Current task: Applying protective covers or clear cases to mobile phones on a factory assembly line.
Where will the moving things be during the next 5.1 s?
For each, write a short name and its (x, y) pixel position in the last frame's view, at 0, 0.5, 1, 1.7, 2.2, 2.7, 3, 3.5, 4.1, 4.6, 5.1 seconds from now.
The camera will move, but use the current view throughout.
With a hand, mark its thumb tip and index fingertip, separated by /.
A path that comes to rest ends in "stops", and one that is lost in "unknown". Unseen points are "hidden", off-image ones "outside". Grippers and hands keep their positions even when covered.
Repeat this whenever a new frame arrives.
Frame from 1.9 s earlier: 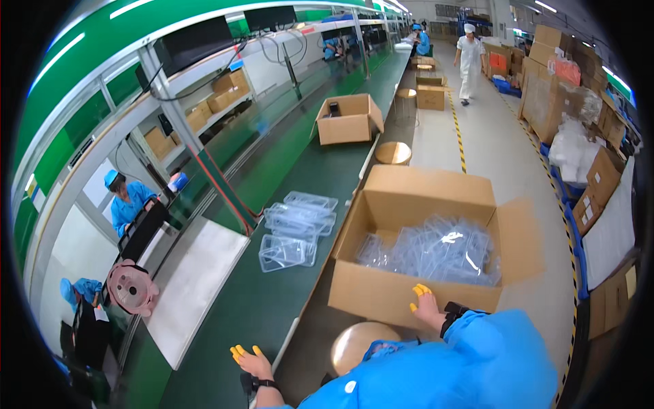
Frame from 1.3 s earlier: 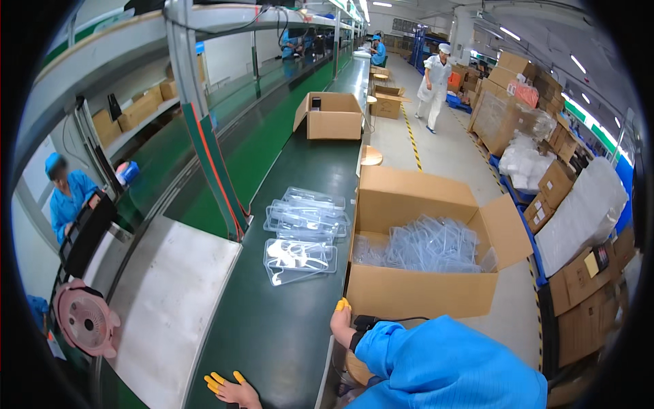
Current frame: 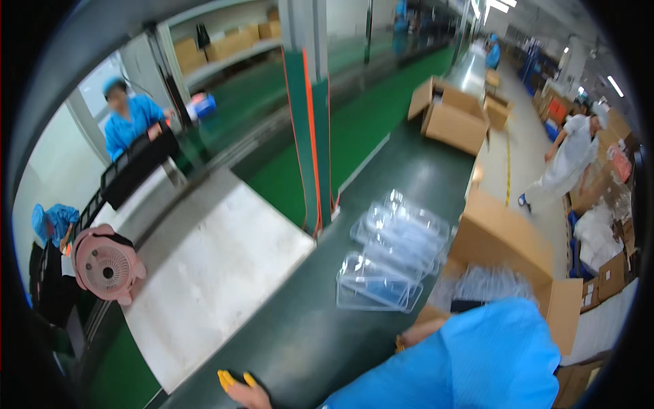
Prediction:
pile of clear plastic covers: (393, 254) (393, 254) (393, 254) (393, 254) (393, 254) (393, 254) (393, 254) (387, 242) (389, 264) (397, 242) (397, 244)
left hand: (244, 373)/(222, 369) (307, 323)/(295, 315) (284, 326)/(270, 313) (282, 334)/(271, 324) (286, 338)/(275, 326) (289, 338)/(276, 328) (334, 337)/(314, 323) (383, 279)/(354, 264) (249, 320)/(229, 320) (226, 332)/(218, 333) (229, 336)/(220, 335)
right hand: (400, 352)/(407, 348) (338, 385)/(334, 381) (325, 345)/(318, 341) (372, 322)/(366, 316) (396, 331)/(392, 326) (405, 338)/(399, 334) (427, 244)/(428, 228) (408, 207)/(413, 196) (387, 275)/(384, 256) (370, 267)/(359, 258) (358, 274)/(345, 265)

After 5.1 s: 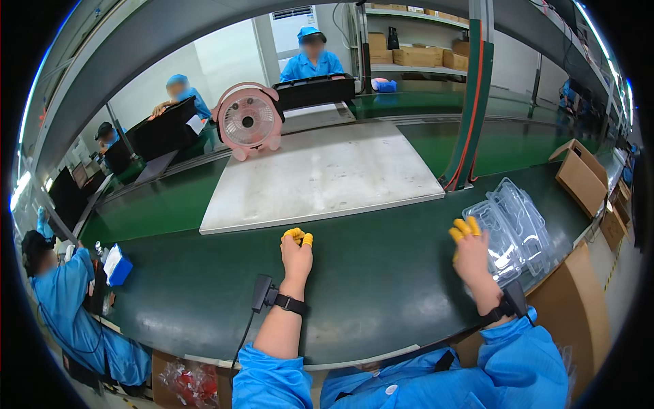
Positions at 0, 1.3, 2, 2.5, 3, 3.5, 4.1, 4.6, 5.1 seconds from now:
left hand: (302, 236)/(296, 230) (359, 269)/(346, 244) (375, 265)/(363, 237) (373, 262)/(372, 240) (375, 263)/(376, 251) (351, 241)/(345, 220) (504, 308)/(505, 206) unknown
right hand: (460, 246)/(454, 229) (373, 254)/(376, 235) (361, 277)/(362, 251) (367, 275)/(370, 269) (367, 277)/(366, 268) (405, 228)/(384, 232) unknown

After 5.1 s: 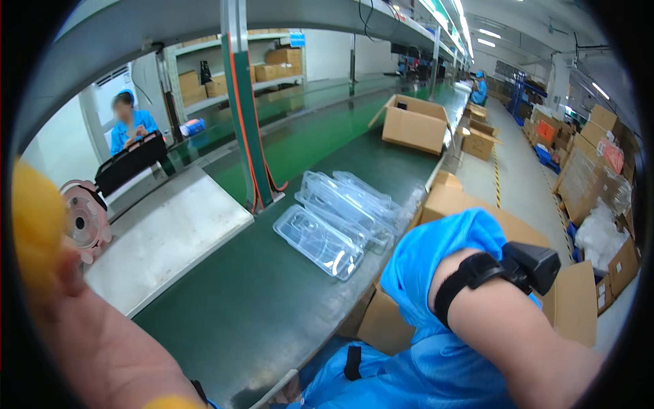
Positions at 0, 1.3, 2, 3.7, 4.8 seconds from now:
right hand: (542, 379)/outside (226, 306)/(217, 288) unknown

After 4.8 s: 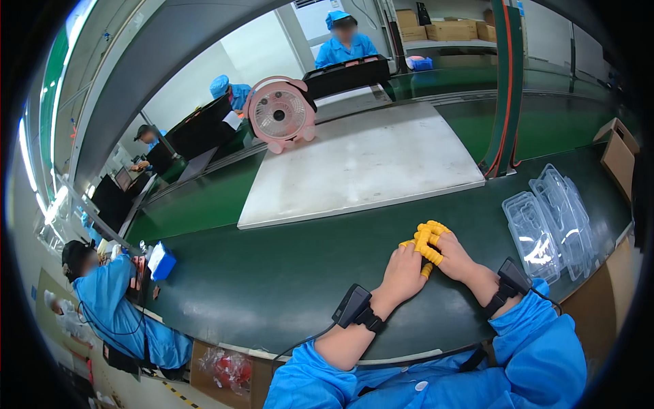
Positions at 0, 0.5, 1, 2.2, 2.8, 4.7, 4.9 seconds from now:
left hand: (424, 268)/(421, 250) (424, 266)/(423, 229) (429, 269)/(428, 231) (426, 265)/(433, 233) (438, 271)/(446, 237) (403, 237)/(409, 237) (389, 236)/(392, 235)
right hand: (422, 250)/(419, 236) (419, 251)/(416, 237) (419, 249)/(415, 242) (412, 257)/(408, 245) (430, 244)/(423, 243) (394, 255)/(394, 256) (389, 259)/(389, 249)

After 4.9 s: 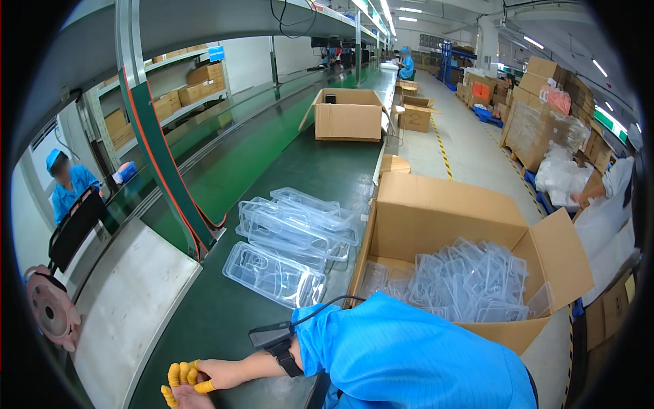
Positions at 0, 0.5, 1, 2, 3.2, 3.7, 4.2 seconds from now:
left hand: (181, 367)/(184, 362) (208, 373)/(203, 367) (210, 373)/(202, 366) (197, 368)/(193, 363) (197, 379)/(176, 360) (203, 382)/(189, 361) (204, 383)/(189, 362)
right hand: (196, 386)/(190, 377) (205, 369)/(185, 351) (210, 371)/(185, 352) (206, 362)/(185, 339) (211, 373)/(193, 354) stops

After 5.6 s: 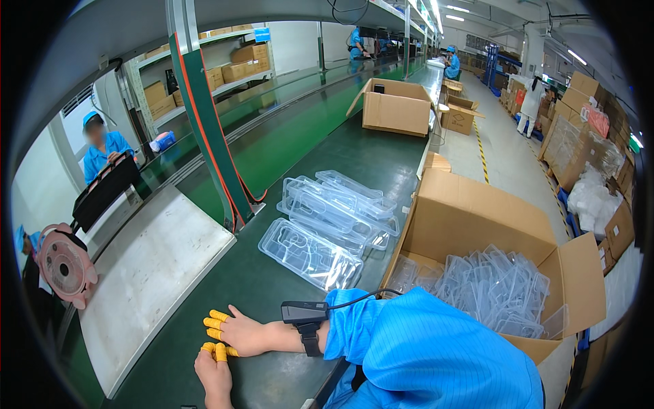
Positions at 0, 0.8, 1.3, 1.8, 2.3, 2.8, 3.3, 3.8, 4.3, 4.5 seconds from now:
left hand: (219, 345)/(216, 349) (216, 344)/(214, 349) (218, 344)/(216, 349) (218, 344)/(216, 349) (218, 346)/(216, 349) (219, 345)/(217, 349) (222, 346)/(219, 349) (226, 342)/(222, 342) (233, 337)/(230, 337) (232, 335)/(230, 337)

